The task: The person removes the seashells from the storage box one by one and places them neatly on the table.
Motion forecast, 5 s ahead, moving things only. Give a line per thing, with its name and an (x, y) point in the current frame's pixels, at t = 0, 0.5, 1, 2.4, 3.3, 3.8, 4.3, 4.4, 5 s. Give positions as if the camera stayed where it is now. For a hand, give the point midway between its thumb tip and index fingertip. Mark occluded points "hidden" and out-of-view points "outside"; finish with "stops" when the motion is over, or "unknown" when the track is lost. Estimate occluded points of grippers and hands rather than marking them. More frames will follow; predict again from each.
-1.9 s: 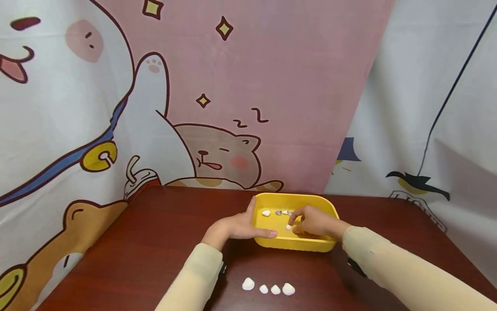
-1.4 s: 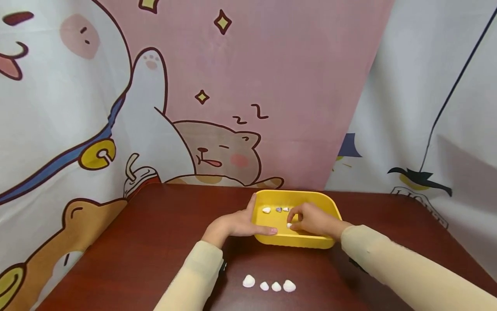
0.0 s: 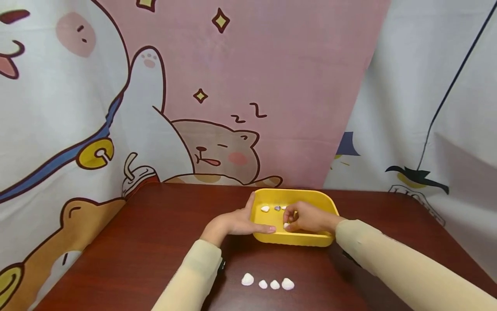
small white seashell: (287, 225) (288, 221) (296, 277) (301, 285) stops
larger white seashell: (265, 208) (265, 208) (265, 208) (265, 208) (265, 208) hidden hidden hidden (297, 212)
left hand: (271, 209) (272, 210) (272, 210) (271, 209) (272, 200) (285, 211) (308, 215) (308, 212) (304, 215)
right hand: (291, 228) (293, 225) (301, 276) (319, 230) (331, 216) stops

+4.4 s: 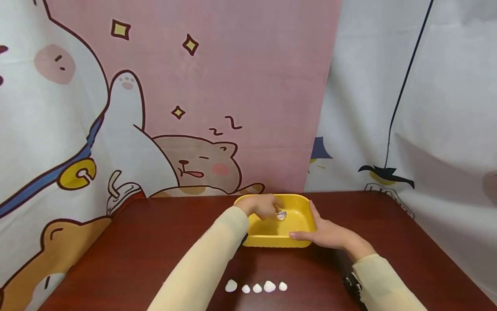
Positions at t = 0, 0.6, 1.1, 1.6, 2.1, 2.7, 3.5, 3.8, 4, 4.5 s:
larger white seashell: hidden (279, 217) (281, 220) (272, 217) (269, 220) (269, 220) (269, 219) (268, 217) (270, 210) (299, 245)
left hand: (287, 215) (285, 219) (287, 223) (276, 219) (270, 219) (275, 221) (274, 222) (274, 221) (276, 213) (303, 248)

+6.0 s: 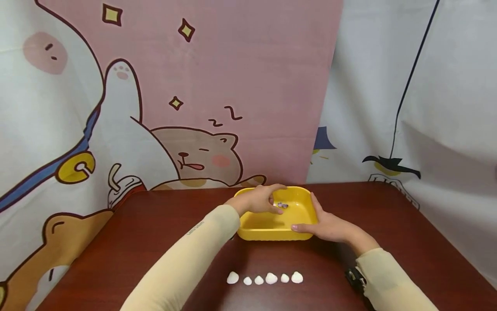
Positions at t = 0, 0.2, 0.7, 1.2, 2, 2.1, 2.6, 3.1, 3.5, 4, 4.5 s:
small white seashell: (276, 205) (276, 205) (272, 205) (270, 206) (266, 208) (266, 208) (270, 208) (274, 216) stops
left hand: (290, 201) (288, 205) (278, 208) (271, 209) (270, 210) (271, 211) (273, 211) (278, 218) stops

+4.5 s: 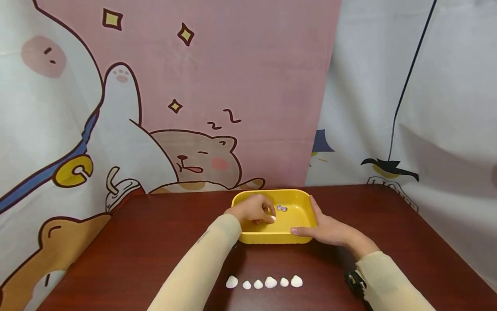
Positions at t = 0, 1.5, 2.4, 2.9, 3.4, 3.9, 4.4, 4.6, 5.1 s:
small white seashell: (273, 218) (273, 218) (315, 285) stops
small white and purple seashell: (279, 207) (279, 207) (279, 207) (279, 208) (280, 208) (288, 211) (288, 212) (288, 211) (293, 191)
left hand: (279, 221) (279, 222) (318, 290) unknown

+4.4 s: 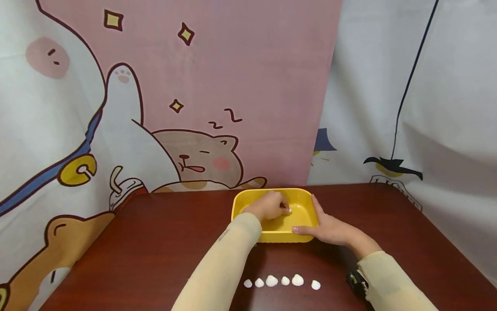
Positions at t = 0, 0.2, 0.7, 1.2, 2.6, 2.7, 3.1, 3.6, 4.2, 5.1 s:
small white and purple seashell: (290, 211) (290, 210) (294, 191) (274, 240) (229, 302) stops
left hand: (296, 216) (295, 212) (297, 196) (276, 247) (235, 287) (245, 265) (288, 206) (290, 213) (290, 212) (289, 208)

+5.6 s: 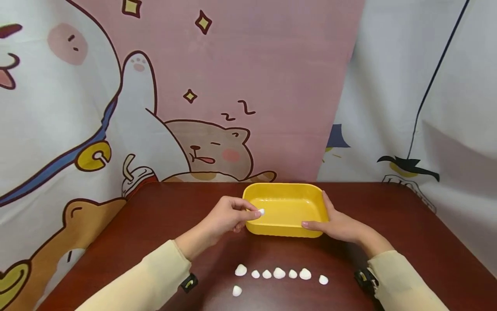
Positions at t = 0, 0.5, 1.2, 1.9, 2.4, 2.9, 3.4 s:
small white and purple seashell: (261, 212) (256, 265) (252, 293) stops
left hand: (267, 217) (261, 269) (252, 298) (260, 237) (284, 217) (324, 219) (300, 204)

